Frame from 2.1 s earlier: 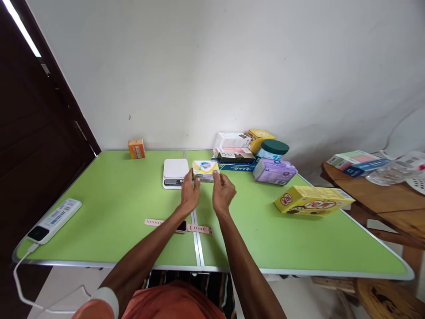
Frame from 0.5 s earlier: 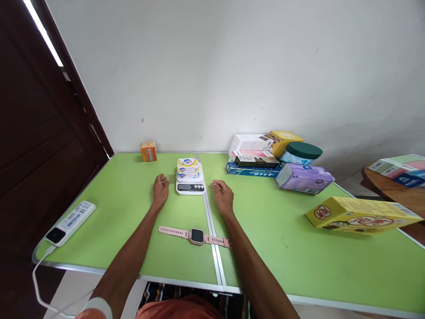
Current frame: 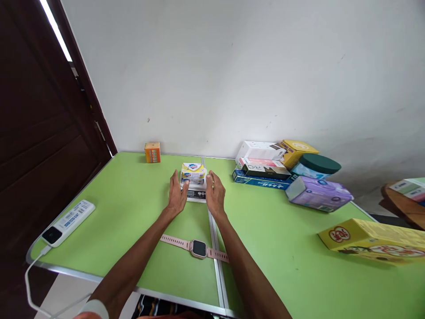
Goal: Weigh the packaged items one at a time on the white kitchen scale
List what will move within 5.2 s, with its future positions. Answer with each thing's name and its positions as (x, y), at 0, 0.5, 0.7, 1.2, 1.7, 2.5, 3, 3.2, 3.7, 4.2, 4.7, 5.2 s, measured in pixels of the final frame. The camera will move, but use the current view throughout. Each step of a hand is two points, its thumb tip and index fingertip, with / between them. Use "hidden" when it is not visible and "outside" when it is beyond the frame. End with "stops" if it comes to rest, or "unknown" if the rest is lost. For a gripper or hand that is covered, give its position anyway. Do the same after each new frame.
white and yellow soap pack: (193, 173) (192, 172) (179, 165) (167, 161) (172, 154) (169, 154) stops
purple soft packet: (319, 194) (319, 194) (319, 194) (319, 194) (319, 194) (319, 194) (319, 194) (319, 194) (313, 192) (266, 187) (220, 167) (193, 170)
left hand: (186, 181)/(177, 170) (188, 179)/(183, 170) (176, 173)/(172, 165) (164, 167)/(162, 161) (171, 163)/(165, 155) (152, 162)/(140, 155) (217, 183)/(214, 168) (247, 198)/(246, 185) (253, 200)/(251, 192) (262, 196)/(247, 178) (221, 180)/(209, 165) (186, 175)/(177, 167)
right hand: (209, 177)/(207, 172) (199, 170)/(195, 172) (186, 164)/(183, 165) (170, 162)/(170, 163) (174, 157)/(174, 157) unknown

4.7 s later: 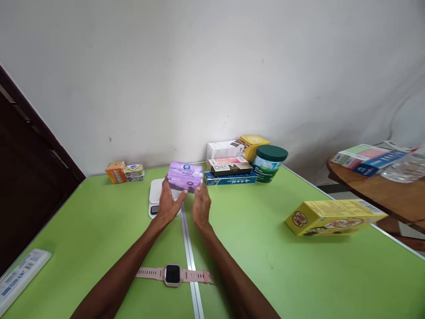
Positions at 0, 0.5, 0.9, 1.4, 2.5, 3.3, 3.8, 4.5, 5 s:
purple soft packet: (185, 176) (163, 183) (163, 184) (163, 184) (120, 182) (108, 181) (109, 185) stops
yellow snack box with red lettering: (334, 218) (334, 218) (334, 218) (334, 218) (334, 218) (334, 218) (334, 218) (238, 203) (213, 197)
left hand: (185, 190)/(173, 177) (154, 191)/(146, 184) (137, 193)/(139, 191) (146, 197)/(130, 188) (131, 186)/(97, 181) (124, 184)/(90, 182) (197, 206)/(178, 182) (219, 212)/(207, 191) (204, 212)/(187, 192)
right hand: (199, 187)/(193, 179) (182, 185)/(180, 180) (194, 188)/(191, 191) (194, 188)/(188, 186) (169, 198)/(171, 184) (201, 206)/(203, 197) (420, 244)/(390, 234) (261, 206)/(250, 208) (223, 208)/(223, 202)

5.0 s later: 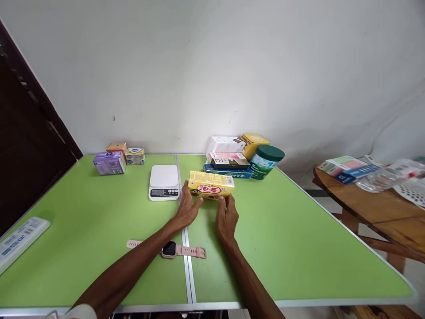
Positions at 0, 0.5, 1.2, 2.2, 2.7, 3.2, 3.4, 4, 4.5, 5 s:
yellow snack box with red lettering: (211, 185) (168, 166) (167, 168) (165, 171) (141, 159) (137, 163) (136, 163) (134, 160) stops
left hand: (202, 198)/(187, 179) (162, 179)/(148, 164) (137, 176)/(136, 174) (144, 182)/(141, 177) (126, 180)/(121, 177) (118, 175)/(111, 174) (119, 171)/(115, 170) (120, 174)/(118, 174) (195, 170)/(189, 163) (216, 159)/(212, 160)
right hand: (221, 196)/(220, 191) (180, 177)/(181, 168) (198, 176)/(193, 178) (163, 171)/(175, 156) (139, 160)/(151, 153) (136, 162)/(146, 157) (136, 160)/(146, 155) (200, 156)/(208, 152) (256, 169)/(258, 171) (251, 169)/(250, 170)

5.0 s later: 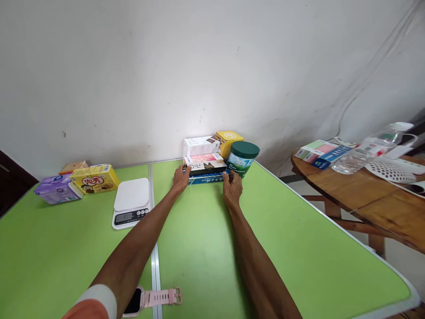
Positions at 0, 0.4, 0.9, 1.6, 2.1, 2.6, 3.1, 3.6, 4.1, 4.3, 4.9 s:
slim black and white box: (205, 167) (202, 176) (199, 173) (129, 196) (129, 196) (129, 196) (129, 197) (57, 214) (61, 208) stops
blue toothpaste box: (206, 177) (202, 187) stops
left hand: (189, 165)/(187, 166) (182, 174)/(183, 178) (183, 171)/(177, 164) (107, 197)/(114, 196) (81, 203)/(97, 196) unknown
right hand: (226, 172)/(227, 171) (229, 178)/(224, 180) (222, 180)/(216, 175) (147, 198)/(146, 193) (165, 194)/(163, 196) (159, 196)/(160, 190) (146, 204)/(147, 193) (60, 217)/(76, 205) (64, 212)/(84, 199) (55, 228)/(78, 204) (226, 188)/(232, 182)

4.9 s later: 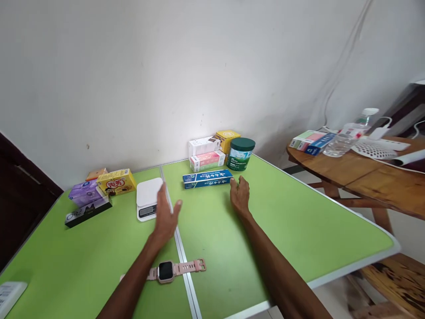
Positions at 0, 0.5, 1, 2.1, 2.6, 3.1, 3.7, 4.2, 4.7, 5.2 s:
blue toothpaste box: (207, 179) (208, 179) (177, 178) (152, 192) (152, 192) (154, 193) (95, 222) (95, 222) (90, 217) (89, 218)
left hand: (174, 198)/(161, 184) (196, 179)/(182, 175) (166, 184)/(148, 175) (117, 204)/(118, 200) (118, 203)/(118, 200) (131, 203)/(127, 196) (58, 234)/(58, 235) (69, 230)/(50, 237) (71, 222)/(49, 230) (141, 187)/(125, 178)
right hand: (233, 179)/(237, 175) (234, 173)/(229, 172) (205, 180)/(203, 171) (185, 190)/(187, 187) (183, 191)/(185, 188) (174, 191)/(173, 186) (109, 221)/(115, 207) (102, 223)/(116, 209) (94, 232)/(110, 208) (225, 175)/(229, 172)

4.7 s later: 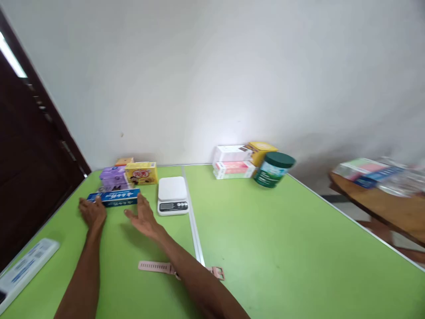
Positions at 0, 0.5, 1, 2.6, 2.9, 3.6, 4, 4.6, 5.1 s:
pink and white box: (234, 167) (234, 167) (239, 166) (173, 185) (172, 185) (172, 186) (168, 184) (114, 193) (114, 190)
pale green and white box: (234, 175) (234, 175) (238, 174) (233, 186) stops
left hand: (99, 198)/(80, 200) (170, 180)/(155, 169) (231, 172)/(214, 161) (161, 186)/(157, 181) (159, 185)/(157, 182) (152, 187)/(150, 183) (157, 189)/(147, 180) (100, 192)/(91, 193) (107, 188)/(84, 188)
right hand: (121, 212)/(134, 193) (257, 187)/(259, 185) (259, 172)/(259, 170) (192, 190)/(188, 185) (191, 188)/(187, 185) unknown

